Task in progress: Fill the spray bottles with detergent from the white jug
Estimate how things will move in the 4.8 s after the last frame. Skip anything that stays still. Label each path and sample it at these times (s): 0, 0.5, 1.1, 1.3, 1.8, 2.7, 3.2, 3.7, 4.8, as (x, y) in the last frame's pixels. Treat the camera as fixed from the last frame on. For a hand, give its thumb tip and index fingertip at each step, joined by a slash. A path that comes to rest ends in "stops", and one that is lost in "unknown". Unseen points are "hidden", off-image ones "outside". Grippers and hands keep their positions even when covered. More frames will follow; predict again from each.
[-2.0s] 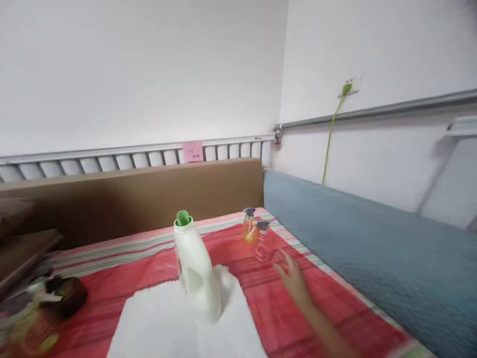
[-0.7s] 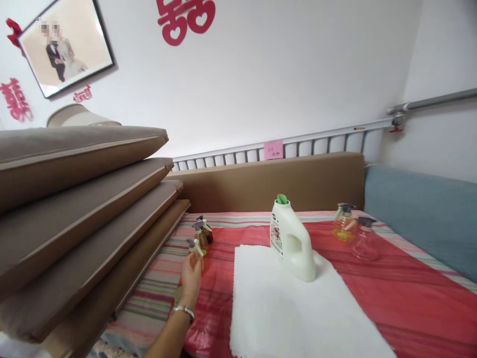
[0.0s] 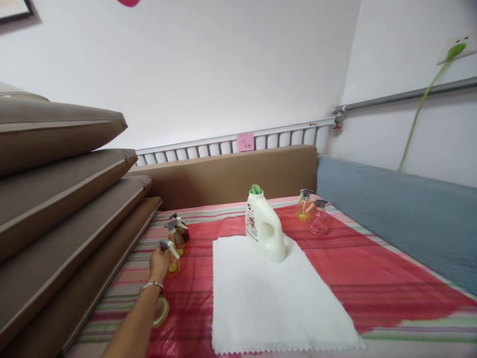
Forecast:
translucent green spray bottle: (172, 264) (213, 279) (241, 301) (239, 289) (237, 276) (235, 286) (250, 294) (242, 282) (243, 282)
grey and pale green spray head with tube: (168, 247) (195, 257) (207, 261) (211, 255) (219, 249) (218, 244) (200, 245) (203, 250) hidden
left hand: (172, 244)/(170, 244) (207, 261)/(206, 254) (216, 272)/(224, 258) (218, 260)/(225, 250) (217, 251)/(222, 243) (220, 253)/(223, 248) (205, 249)/(208, 241) (211, 251)/(214, 253) unknown

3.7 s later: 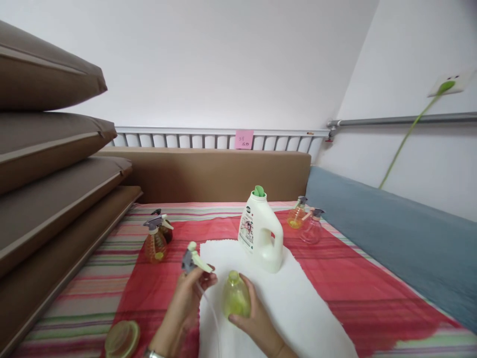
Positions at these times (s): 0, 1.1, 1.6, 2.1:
grey and pale green spray head with tube: (192, 260) hidden (188, 259) (203, 270)
white detergent jug: (260, 231) (259, 233) (303, 260) (325, 313)
right hand: (236, 314)/(243, 275) (267, 229)/(268, 232) (304, 237)/(307, 238) (344, 312)/(342, 309)

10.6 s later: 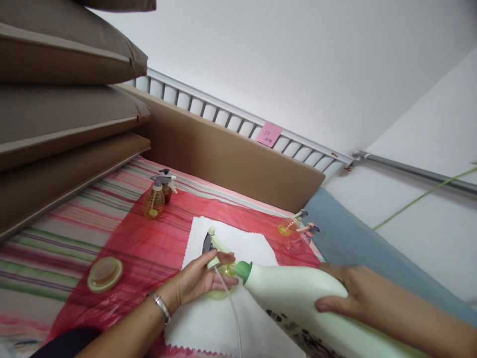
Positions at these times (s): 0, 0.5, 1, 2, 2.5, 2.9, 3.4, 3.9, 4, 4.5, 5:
translucent green spray bottle: (221, 281) (221, 281) (220, 278) (220, 278) (220, 278) (220, 278) (220, 278) (220, 278) (220, 278) (216, 271) (232, 287)
grey and pale green spray head with tube: (211, 246) (210, 244) (206, 241) (173, 210) (224, 202) (252, 220) (246, 248) (235, 247) (234, 246) (226, 243) (240, 238)
white detergent jug: hidden (302, 315) (269, 261) (241, 213) (244, 214) stops
left hand: (217, 249)/(234, 255) (214, 247)/(232, 252) (211, 245)/(229, 249) (181, 215)/(197, 215) (235, 211)/(235, 204) (259, 229)/(258, 227) (252, 255)/(251, 252) (242, 255)/(241, 255) (241, 254)/(240, 255) (234, 249)/(234, 247) (252, 250)/(250, 246)

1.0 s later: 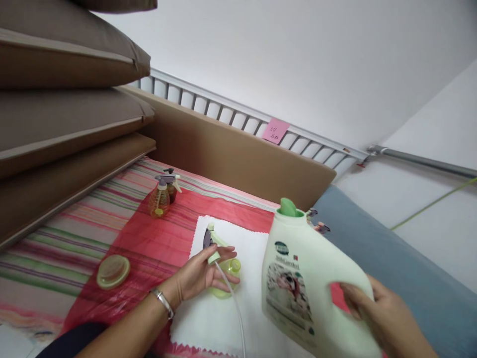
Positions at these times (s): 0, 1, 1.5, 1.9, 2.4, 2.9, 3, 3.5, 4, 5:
translucent green spray bottle: (226, 278) (226, 278) (226, 278) (226, 278) (226, 278) (226, 278) (226, 278) (221, 270) (237, 287) (269, 336)
grey and pale green spray head with tube: (211, 241) (177, 209) (227, 201) (257, 219) (251, 247) (240, 247) (239, 246) (231, 242) (245, 238) (259, 267)
white detergent jug: (276, 262) (246, 212) (250, 213) stops
left hand: (216, 244)/(234, 249) (185, 215)/(201, 214) (238, 211)/(239, 203) (264, 229)/(264, 227) (257, 255)/(257, 252) (247, 255)/(246, 255) (247, 254)/(245, 254) (239, 249)/(239, 247) (257, 251)/(255, 246) (276, 285)/(272, 290)

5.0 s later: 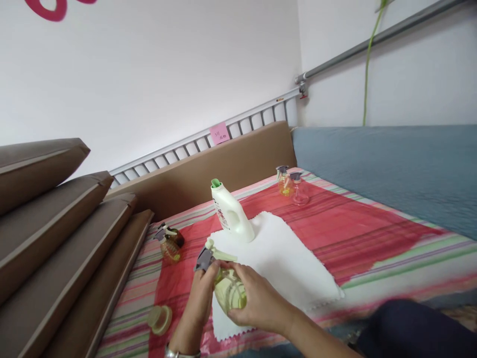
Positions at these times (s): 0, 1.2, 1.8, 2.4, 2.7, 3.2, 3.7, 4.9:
translucent green spray bottle: (230, 291) (229, 297) (223, 297) (224, 302) (224, 305) (223, 309) (220, 309) (223, 313)
grey and pale green spray head with tube: (207, 256) (199, 257) (174, 260) (175, 260) (176, 259) (175, 263) stops
left hand: (220, 259)/(227, 263) (210, 258)/(219, 268) (189, 258)/(200, 268) (192, 258)/(203, 270) (192, 260)/(203, 272) (192, 263)/(202, 274) (190, 267)/(200, 279) (190, 265)/(200, 277)
right hand: (233, 310)/(223, 267) (241, 285)/(238, 271) (233, 308)/(237, 269) (238, 297)/(231, 273) (242, 289)/(219, 299) (238, 312)/(224, 289) (238, 312)/(227, 283) (240, 290)/(214, 305)

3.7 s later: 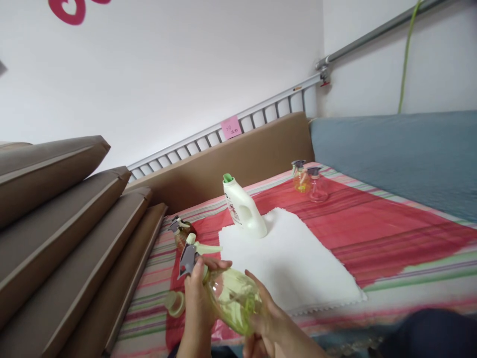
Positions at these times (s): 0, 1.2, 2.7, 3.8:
translucent green spray bottle: (234, 299) (237, 303) (240, 303) (247, 295)
grey and pale green spray head with tube: (189, 257) (188, 255) (195, 256) (232, 263)
left hand: (205, 258)/(214, 270) (204, 256)/(214, 268) (211, 256)/(221, 268) (250, 270)/(246, 263)
right hand: (253, 304)/(240, 276) (254, 283)/(228, 295) (253, 283)/(234, 314) (253, 262)/(252, 251)

